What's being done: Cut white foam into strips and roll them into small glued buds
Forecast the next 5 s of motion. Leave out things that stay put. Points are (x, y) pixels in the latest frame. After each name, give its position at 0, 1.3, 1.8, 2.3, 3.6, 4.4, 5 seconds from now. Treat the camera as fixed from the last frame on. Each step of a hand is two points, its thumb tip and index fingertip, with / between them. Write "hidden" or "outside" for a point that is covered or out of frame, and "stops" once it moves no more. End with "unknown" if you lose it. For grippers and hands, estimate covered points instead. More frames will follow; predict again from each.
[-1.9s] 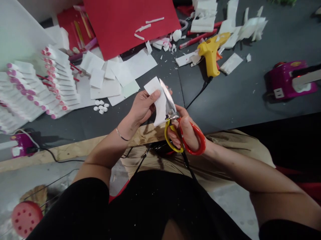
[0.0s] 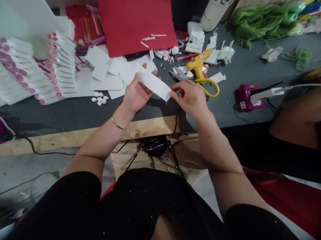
white foam strip: (155, 83) (160, 74) (156, 91) (150, 100) (144, 103) stops
white foam strip: hidden (128, 49) (133, 57) stops
left hand: (139, 69)/(148, 66) (128, 38)/(116, 24) (148, 91)/(149, 94) (139, 104)/(139, 105) (129, 107)/(130, 110) (127, 106)/(123, 110) (127, 106)/(122, 110)
right hand: (168, 92)/(171, 91) (171, 85)/(170, 84) (167, 88)/(161, 89) (159, 100)/(158, 104) (158, 102)/(158, 102) (159, 100)/(162, 103) (160, 100)/(161, 101)

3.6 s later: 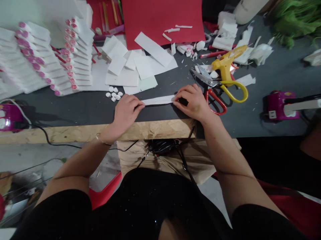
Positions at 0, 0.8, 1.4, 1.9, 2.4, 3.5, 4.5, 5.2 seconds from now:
left hand: (143, 104)/(143, 107) (141, 103)/(136, 107) (140, 103)/(135, 107) (141, 103)/(134, 108) (136, 105)/(136, 103) (167, 123)/(165, 105) (150, 105)/(151, 106) (161, 101)/(159, 102)
right hand: (174, 101)/(173, 102) (175, 99)/(178, 103) (176, 99)/(177, 100) (176, 101)/(179, 103) (176, 101)/(175, 97) (166, 120)/(164, 104) (169, 106)/(165, 104) (166, 100)/(164, 96)

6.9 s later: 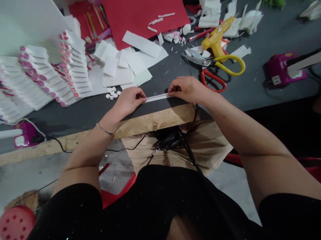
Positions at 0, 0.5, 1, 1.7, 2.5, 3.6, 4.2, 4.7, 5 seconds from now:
right hand: (169, 94)/(168, 95) (173, 93)/(171, 95) (176, 91)/(170, 97) (181, 94)/(171, 96) (173, 92)/(172, 94) (173, 92)/(172, 93) stops

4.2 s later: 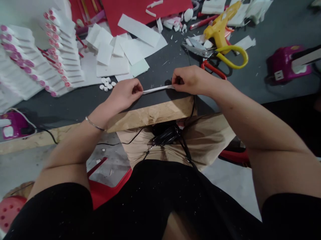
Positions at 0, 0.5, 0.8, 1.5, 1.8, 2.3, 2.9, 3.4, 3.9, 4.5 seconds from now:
white foam strip: (157, 89) (156, 88) (156, 88) (156, 89) (156, 88) (159, 86) (160, 28) (158, 38) (157, 33) (153, 27)
left hand: (140, 94)/(141, 94) (140, 90)/(139, 91) (139, 90)/(140, 93) (140, 91)/(139, 94) (140, 91)/(139, 91) (142, 93)/(143, 93) (148, 54)/(150, 54) (152, 52)/(153, 61) (152, 44)/(153, 57) (147, 43)/(149, 52)
right hand: (173, 88)/(170, 87) (172, 87)/(169, 88) (172, 87)/(168, 90) (172, 89)/(169, 93) (169, 87)/(169, 87) (174, 83)/(169, 82) (164, 9)/(171, 12) (161, 18)/(171, 24) (159, 16)/(167, 29) (146, 28)/(147, 45)

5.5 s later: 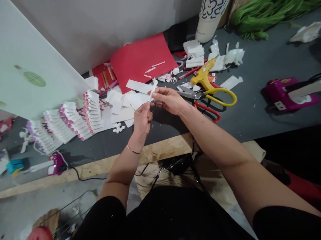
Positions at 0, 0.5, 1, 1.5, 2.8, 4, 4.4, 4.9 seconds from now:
white foam strip: (152, 94) (154, 95) (150, 97) (150, 98) (151, 99) (155, 98) (163, 93) (164, 93)
left hand: (148, 96)/(152, 108) (155, 102)/(155, 109) (151, 100)/(149, 106) (150, 98)/(150, 107) (151, 101)/(151, 103) (154, 99)/(156, 106) (160, 106)/(162, 109) (159, 107)/(160, 112)
right hand: (146, 95)/(153, 98) (147, 92)/(156, 97) (142, 98)/(151, 101) (144, 99)/(154, 100) (145, 92)/(156, 99) (152, 88)/(158, 95) (168, 75)/(168, 83) (167, 72)/(167, 83)

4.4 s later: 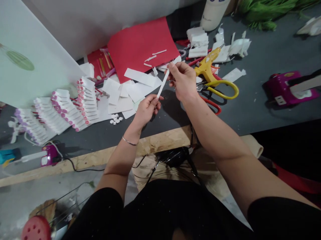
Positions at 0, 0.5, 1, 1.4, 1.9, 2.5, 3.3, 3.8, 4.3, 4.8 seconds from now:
white foam strip: (163, 83) (164, 83) (161, 88) (153, 92) (153, 94) (150, 90) (148, 93) stops
left hand: (159, 97)/(161, 100) (158, 99)/(159, 104) (156, 98)/(155, 105) (147, 96)/(146, 101) (153, 94)/(148, 103) (152, 94)/(149, 89) (146, 92)/(145, 94) stops
right hand: (169, 62)/(168, 73) (169, 59)/(168, 73) (164, 66)/(167, 63) (151, 98)/(150, 92) (153, 93)/(151, 92) (154, 92)/(156, 93) (150, 94)/(150, 94) stops

